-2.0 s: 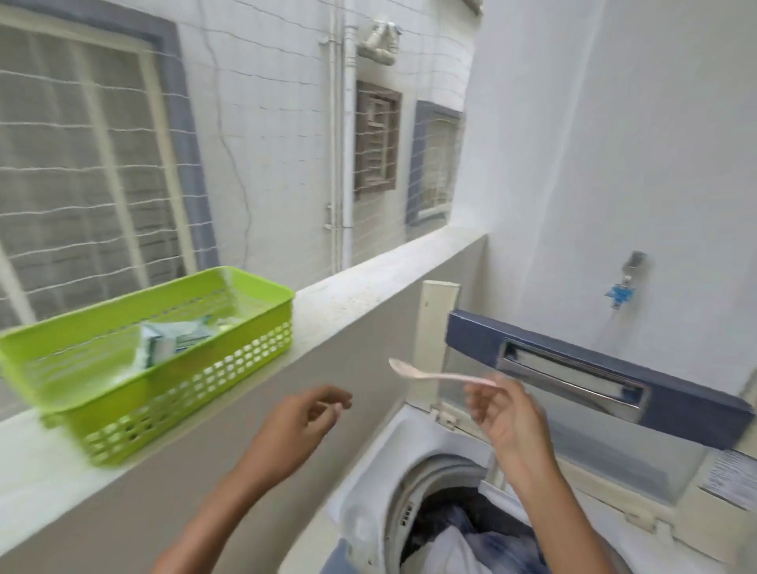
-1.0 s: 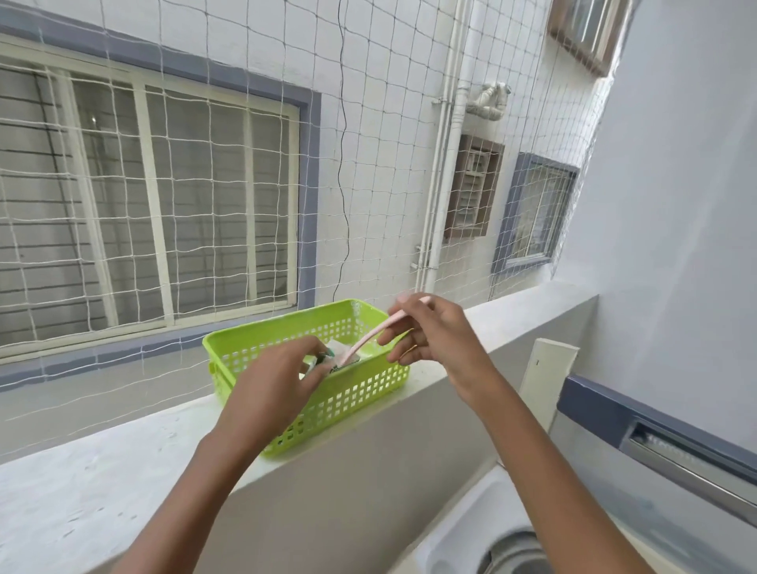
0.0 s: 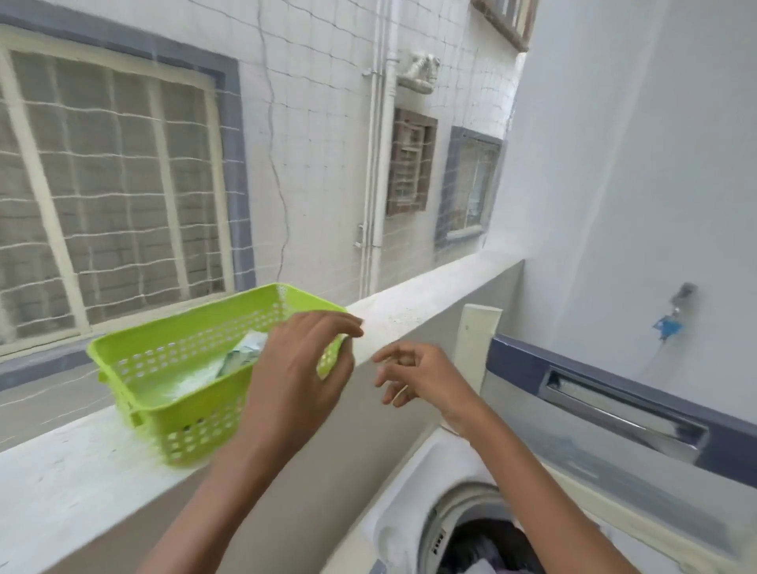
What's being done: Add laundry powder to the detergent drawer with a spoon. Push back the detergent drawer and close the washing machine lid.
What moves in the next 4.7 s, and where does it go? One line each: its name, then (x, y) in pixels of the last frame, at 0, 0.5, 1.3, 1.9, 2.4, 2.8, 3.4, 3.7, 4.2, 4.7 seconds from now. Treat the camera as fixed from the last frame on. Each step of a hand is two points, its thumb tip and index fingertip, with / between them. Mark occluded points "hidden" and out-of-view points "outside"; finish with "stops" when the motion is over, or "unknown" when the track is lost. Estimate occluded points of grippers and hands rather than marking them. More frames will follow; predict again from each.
pink plastic spoon: (291, 330) (276, 325) hidden hidden hidden hidden hidden hidden hidden hidden
white detergent drawer: hidden (573, 528) (575, 526) (575, 522) (576, 515) stops
left hand: (350, 340)/(358, 334) (512, 488)/(518, 470) (527, 509)/(521, 458) (518, 542)/(504, 493) (522, 523)/(500, 495) (523, 534)/(507, 501) (517, 524)/(507, 490) (518, 517)/(508, 489) (522, 511)/(512, 489) (496, 506)/(509, 496)
right hand: (381, 374)/(373, 364) (604, 570)/(602, 562) outside outside outside outside outside outside outside outside

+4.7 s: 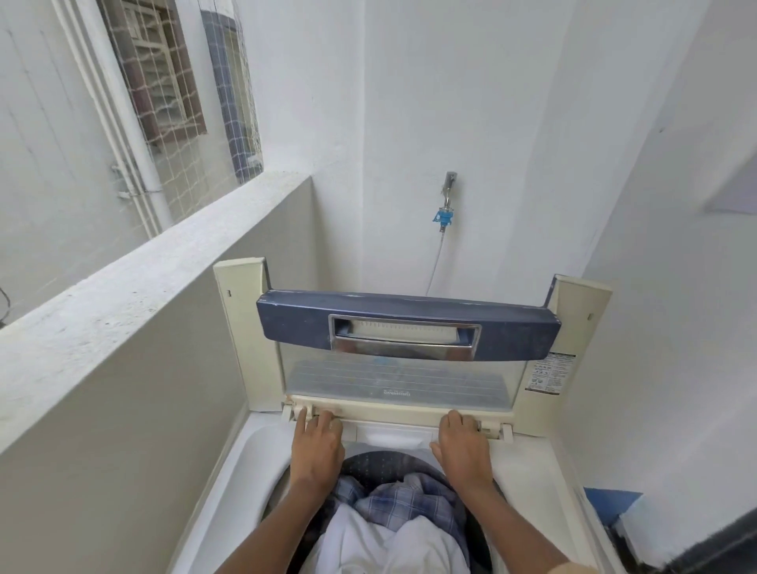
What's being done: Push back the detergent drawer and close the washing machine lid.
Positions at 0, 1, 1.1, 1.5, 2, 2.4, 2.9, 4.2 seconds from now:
blue and cream washing machine lid: (400, 363) (402, 359) (401, 365) (401, 419) (391, 492) (395, 513) (390, 508) (384, 528)
left hand: (323, 466)/(332, 451) (346, 286)/(343, 299) (339, 298)/(340, 308) (348, 447)/(335, 384) outside/(331, 493) outside/(343, 539) outside/(344, 540) outside
right hand: (445, 489)/(454, 464) (455, 293)/(461, 312) (452, 298)/(460, 315) (442, 456)/(463, 391) outside/(465, 517) outside/(437, 543) outside/(429, 549) outside/(460, 530)

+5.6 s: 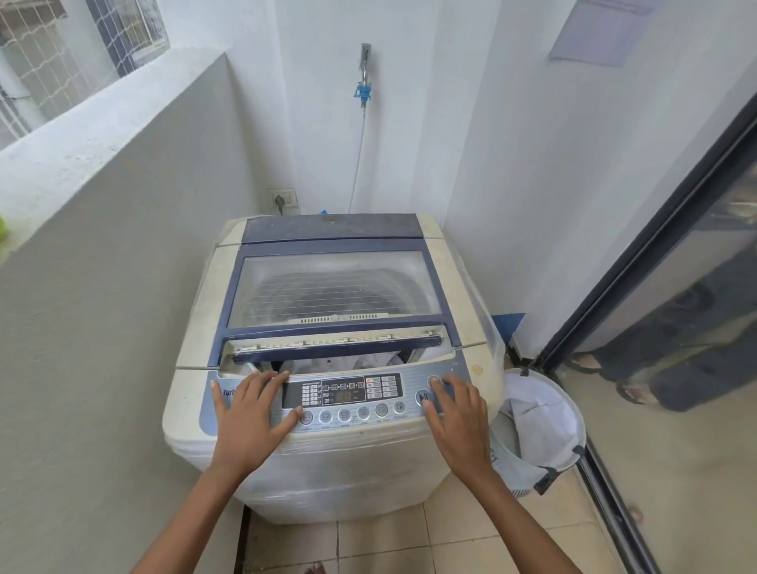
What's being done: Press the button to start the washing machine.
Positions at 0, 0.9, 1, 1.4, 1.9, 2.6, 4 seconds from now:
left hand: (301, 402)/(286, 380) (294, 402)/(287, 378) (294, 401)/(285, 378) (295, 401)/(287, 378) (295, 401)/(287, 379) (295, 401)/(288, 377) (276, 361)/(298, 349)
right hand: (429, 401)/(433, 386) (425, 415)/(431, 392) (424, 423)/(428, 399) (420, 424)/(428, 398) (419, 418)/(428, 398) (417, 417)/(429, 397) (386, 361)/(381, 351)

